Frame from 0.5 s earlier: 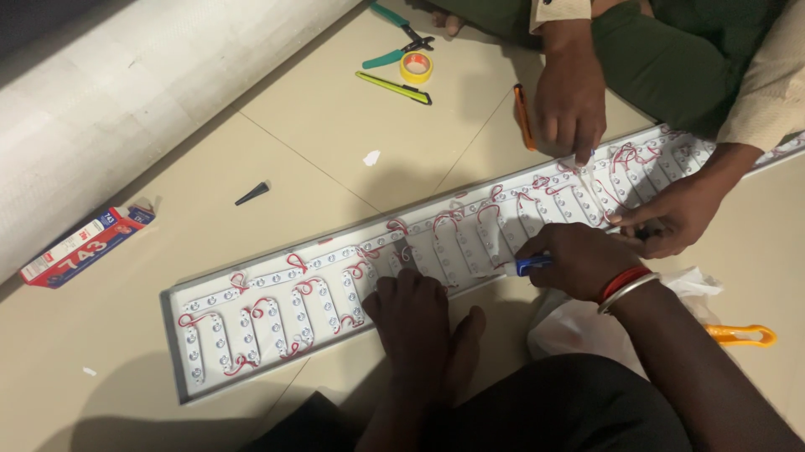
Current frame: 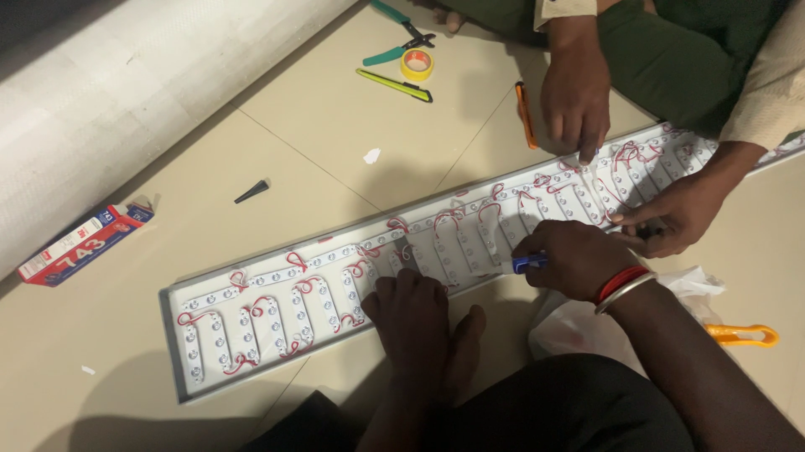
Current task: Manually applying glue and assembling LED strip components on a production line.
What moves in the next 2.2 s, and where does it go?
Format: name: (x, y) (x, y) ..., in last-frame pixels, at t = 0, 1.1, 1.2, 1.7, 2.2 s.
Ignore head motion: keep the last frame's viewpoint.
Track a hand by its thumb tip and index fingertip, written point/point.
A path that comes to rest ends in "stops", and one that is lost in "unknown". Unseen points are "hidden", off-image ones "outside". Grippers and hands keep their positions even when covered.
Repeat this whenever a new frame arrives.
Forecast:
blue and white glue bottle: (527, 262) (523, 260) (523, 260) (543, 258) (545, 250)
left hand: (475, 314)/(439, 305) (473, 314)/(440, 306) (462, 309)/(439, 305) (461, 312)/(431, 298) (428, 274)/(424, 269)
right hand: (527, 281)/(519, 258) (523, 280)/(511, 255) (524, 280)/(516, 259) (537, 275)/(540, 255) (540, 265)/(541, 246)

